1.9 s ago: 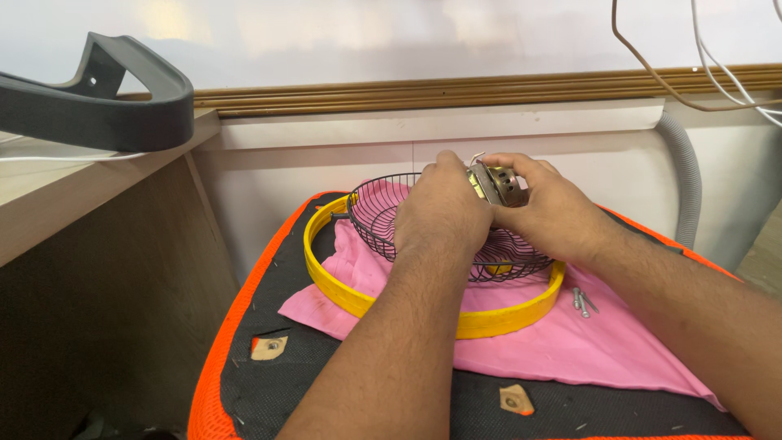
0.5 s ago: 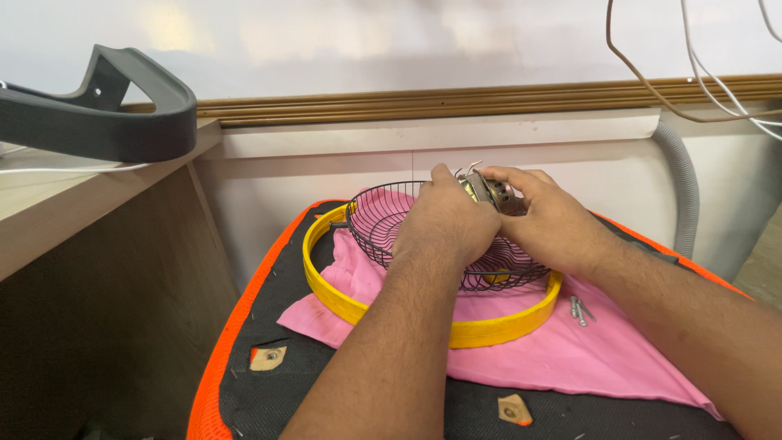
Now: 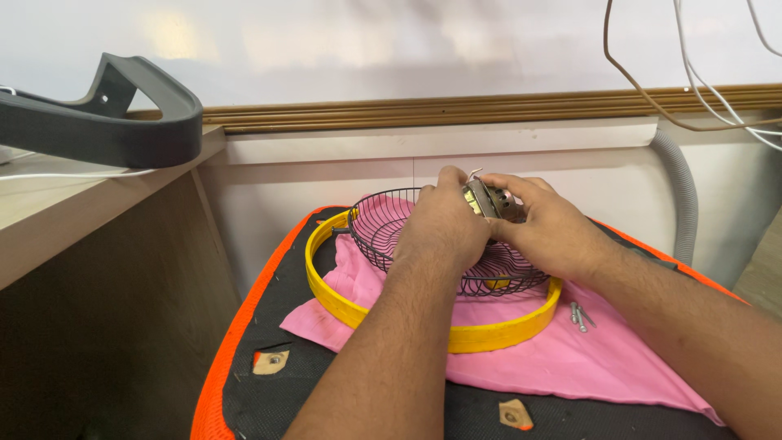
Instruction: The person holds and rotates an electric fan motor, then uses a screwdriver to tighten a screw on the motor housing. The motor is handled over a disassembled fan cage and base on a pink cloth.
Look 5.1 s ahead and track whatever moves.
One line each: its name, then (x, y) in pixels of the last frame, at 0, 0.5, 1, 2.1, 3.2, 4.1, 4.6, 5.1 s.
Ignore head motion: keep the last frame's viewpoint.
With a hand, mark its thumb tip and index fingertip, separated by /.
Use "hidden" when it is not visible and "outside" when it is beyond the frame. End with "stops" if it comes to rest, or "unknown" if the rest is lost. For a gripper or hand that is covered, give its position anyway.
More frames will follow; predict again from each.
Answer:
left hand: (496, 226)/(458, 181) (494, 228)/(452, 196) (487, 220)/(453, 192) (485, 216)/(451, 185) (483, 216)/(461, 193) (483, 214)/(457, 183) (484, 217)/(457, 190) (484, 214)/(448, 191)

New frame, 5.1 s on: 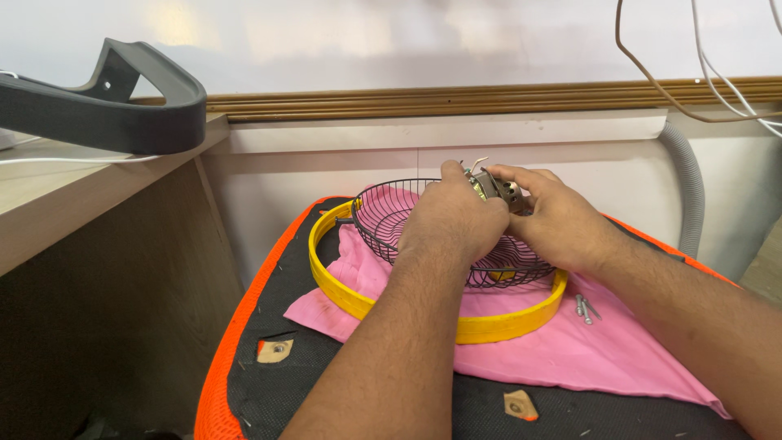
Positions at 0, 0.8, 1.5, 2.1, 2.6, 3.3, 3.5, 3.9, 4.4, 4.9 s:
left hand: (489, 205)/(452, 182) (482, 207)/(468, 186) (487, 210)/(459, 189) (504, 215)/(467, 180) (504, 216)/(461, 180) (501, 210)/(461, 178) (504, 212)/(457, 178) (502, 213)/(467, 181) (503, 214)/(466, 178) (516, 221)/(471, 160)
right hand: (498, 220)/(493, 171) (491, 220)/(487, 175) (495, 214)/(488, 178) (498, 216)/(493, 187) (498, 215)/(495, 186) (498, 212)/(491, 185) (499, 212)/(492, 186) (499, 213)/(493, 184) (499, 212)/(491, 183) (508, 197)/(498, 173)

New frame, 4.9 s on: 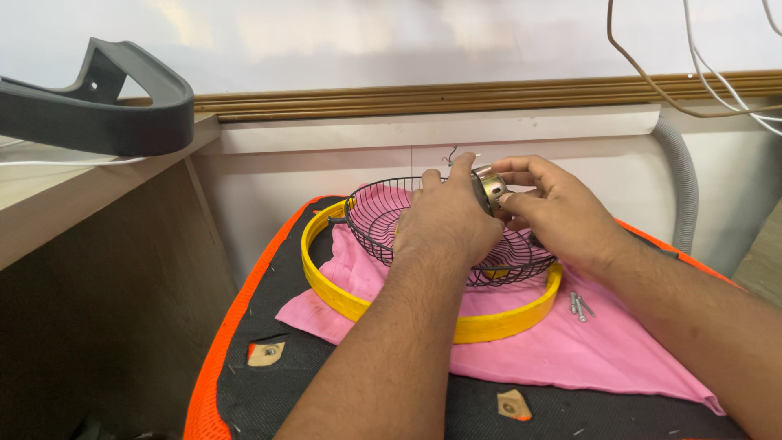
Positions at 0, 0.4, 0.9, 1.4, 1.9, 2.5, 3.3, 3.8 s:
metal fan motor with wires: (489, 192) (489, 192) (487, 191) (486, 189) (485, 184) (483, 197) (488, 199) (508, 178)
left hand: (510, 220)/(465, 159) (504, 220)/(469, 169) (494, 218)/(462, 176) (494, 227)/(459, 173) (519, 205)/(456, 164) (479, 189)/(465, 159) (494, 192)/(441, 166) (505, 167)/(464, 141)
right hand: (502, 196)/(491, 172) (544, 184)/(525, 175) (577, 295)/(574, 290) (562, 302)/(576, 304) (586, 241)/(589, 260) (518, 155)/(509, 137) (514, 204)/(504, 204) (507, 203)/(487, 203)

